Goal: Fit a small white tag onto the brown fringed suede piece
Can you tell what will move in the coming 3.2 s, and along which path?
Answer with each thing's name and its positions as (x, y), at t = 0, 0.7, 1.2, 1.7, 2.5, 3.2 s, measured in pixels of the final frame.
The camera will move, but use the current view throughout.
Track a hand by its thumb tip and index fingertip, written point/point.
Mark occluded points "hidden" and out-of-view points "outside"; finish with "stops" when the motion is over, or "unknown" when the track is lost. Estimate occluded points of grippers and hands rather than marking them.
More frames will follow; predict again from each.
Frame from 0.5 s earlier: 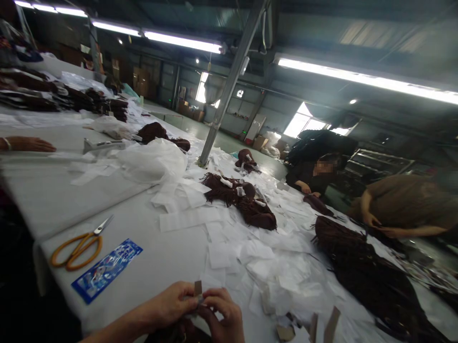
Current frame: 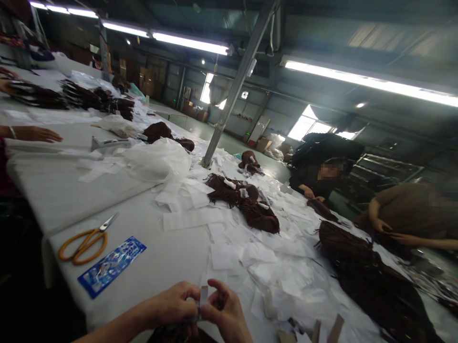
small grey bundle with white and tan tag: (203, 299) (202, 316) (201, 327) (202, 300) (200, 306) (201, 293)
left hand: (205, 312)/(210, 314) (193, 330)/outside (192, 331)/(201, 341) (206, 305)/(206, 313) (203, 287)/(197, 297) (206, 306)/(208, 306)
right hand: (201, 308)/(207, 285) (216, 318)/(200, 325) (214, 322)/(210, 331) (208, 322)/(201, 295) (208, 321)/(198, 307) (205, 315)/(199, 304)

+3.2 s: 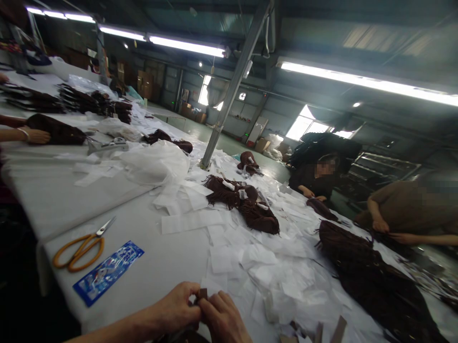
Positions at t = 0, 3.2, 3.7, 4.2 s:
small grey bundle with white and tan tag: (200, 298) hidden hidden (201, 322)

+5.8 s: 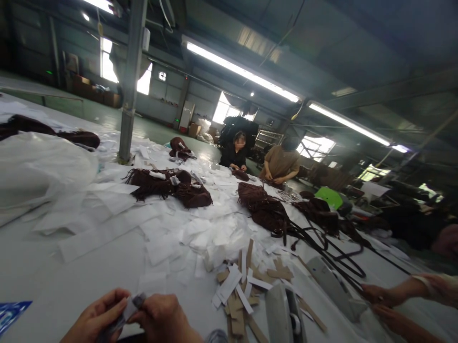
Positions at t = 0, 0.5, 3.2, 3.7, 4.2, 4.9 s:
small grey bundle with white and tan tag: (131, 307) (133, 306) (126, 294) stops
left hand: (129, 294)/(128, 299) (135, 284)/(132, 296) (185, 293)/(176, 304) outside outside outside
right hand: (129, 317)/(128, 316) (142, 302)/(141, 308) unknown

